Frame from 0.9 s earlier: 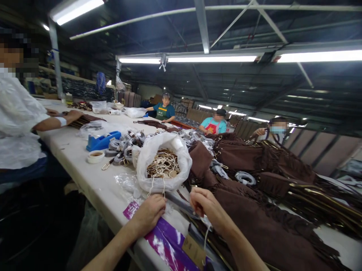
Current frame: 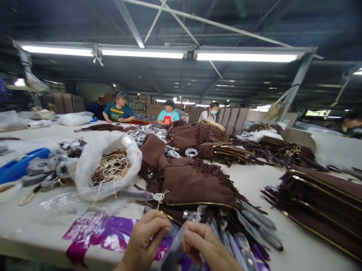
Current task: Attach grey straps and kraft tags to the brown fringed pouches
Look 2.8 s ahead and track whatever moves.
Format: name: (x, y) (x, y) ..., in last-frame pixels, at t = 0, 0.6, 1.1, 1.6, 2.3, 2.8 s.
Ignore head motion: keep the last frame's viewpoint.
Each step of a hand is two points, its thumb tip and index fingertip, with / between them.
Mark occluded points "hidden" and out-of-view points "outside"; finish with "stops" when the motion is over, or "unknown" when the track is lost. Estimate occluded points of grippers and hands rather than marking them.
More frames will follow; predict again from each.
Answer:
brown fringed pouch: (198, 188) (200, 184) (204, 182) (201, 182) (194, 185) (194, 186)
kraft tag with string: (148, 223) (154, 218) stops
left hand: (167, 226)/(171, 234) (185, 209)/(192, 197) (183, 172)/(185, 177) (182, 170)/(181, 176) (180, 179)/(177, 183) (181, 180)/(177, 184)
right hand: (181, 232)/(189, 252) (253, 230)/(243, 238) (229, 206)/(233, 219) (192, 198)/(193, 208) (187, 197)/(183, 201) (189, 193)/(184, 198)

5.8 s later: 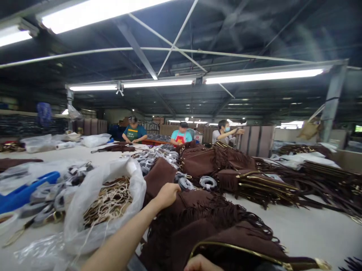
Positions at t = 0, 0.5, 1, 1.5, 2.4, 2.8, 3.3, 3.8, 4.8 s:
brown fringed pouch: hidden hidden (232, 249) (231, 255) (244, 265) (249, 270) (249, 270) (244, 263) (236, 257)
coiled grey strap: (183, 181) (183, 181) (173, 205) hidden hidden hidden hidden hidden (180, 256)
left hand: (178, 191)/(181, 193) (190, 190)/(189, 185) (164, 214)/(171, 210) (175, 245)/(184, 234) (196, 248)/(193, 257) (199, 262)/(198, 270) (191, 266)/(202, 270) (193, 246)/(191, 258) outside

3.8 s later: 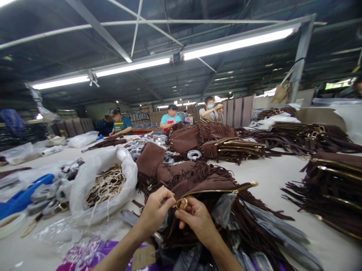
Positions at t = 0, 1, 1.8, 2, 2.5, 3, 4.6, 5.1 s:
brown fringed pouch: (206, 197) (200, 195) (198, 196) (199, 196) (200, 196) (201, 196) (195, 202) (191, 198)
coiled grey strap: hidden (163, 204) (162, 200) (161, 200) (160, 199) (161, 201) (234, 257) (194, 247)
left hand: (172, 197)/(171, 205) (193, 212)/(189, 223) (187, 206)/(192, 212) (183, 207)/(184, 199) (183, 206)/(182, 200) (185, 208)/(184, 203) (177, 231)/(185, 218) (171, 203)/(178, 209)
right hand: (174, 210)/(179, 210) (206, 192)/(198, 194) (188, 200)/(187, 199) (188, 199)/(187, 204) (184, 204)/(185, 210) (185, 206)/(185, 214) outside/(236, 267) outside/(206, 263)

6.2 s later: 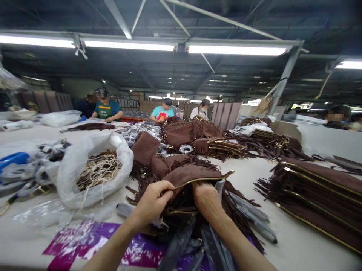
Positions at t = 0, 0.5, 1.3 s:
left hand: (171, 192)/(176, 196) (169, 186)/(171, 189) (190, 187)/(190, 185)
right hand: (197, 187)/(191, 184) (197, 206)/(191, 207) (213, 178)/(216, 183)

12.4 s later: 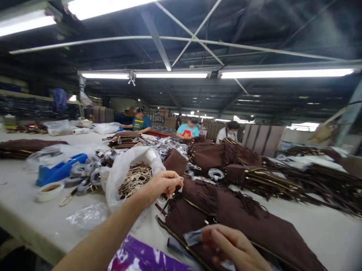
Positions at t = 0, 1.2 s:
kraft tag with string: (173, 197) outside
left hand: (183, 183)/(182, 189) (227, 227)/(231, 231)
right hand: (209, 223)/(198, 228) outside

